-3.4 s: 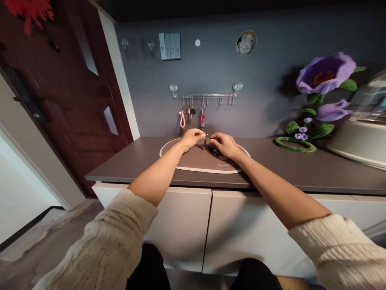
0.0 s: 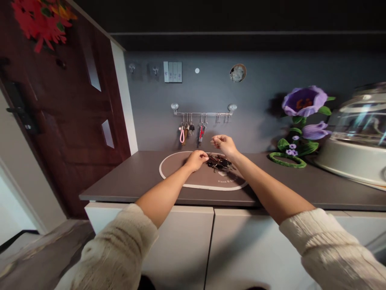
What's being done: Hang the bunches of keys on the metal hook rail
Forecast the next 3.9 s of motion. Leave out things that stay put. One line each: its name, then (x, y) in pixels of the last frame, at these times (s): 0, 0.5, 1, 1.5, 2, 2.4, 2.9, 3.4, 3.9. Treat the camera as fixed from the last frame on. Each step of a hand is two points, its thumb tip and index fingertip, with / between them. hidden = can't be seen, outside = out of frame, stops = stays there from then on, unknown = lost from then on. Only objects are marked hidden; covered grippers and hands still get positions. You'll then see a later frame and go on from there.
bunch of keys with black heads: hidden hidden (208, 160) (203, 152) (205, 150) (207, 151) (209, 154) stops
left hand: (208, 159)/(209, 159) (210, 162)/(211, 164) (206, 155)/(207, 157) (201, 148)/(203, 149) (203, 146)/(205, 146) (205, 146)/(206, 146) (206, 147)/(207, 148) (210, 149)/(210, 149) (210, 149)/(210, 149)
right hand: (214, 137)/(213, 139) (215, 149)/(213, 151) (215, 151)/(213, 151) (215, 150)/(213, 150) (209, 150)/(209, 153) (208, 151)/(209, 153) (212, 148)/(212, 150) stops

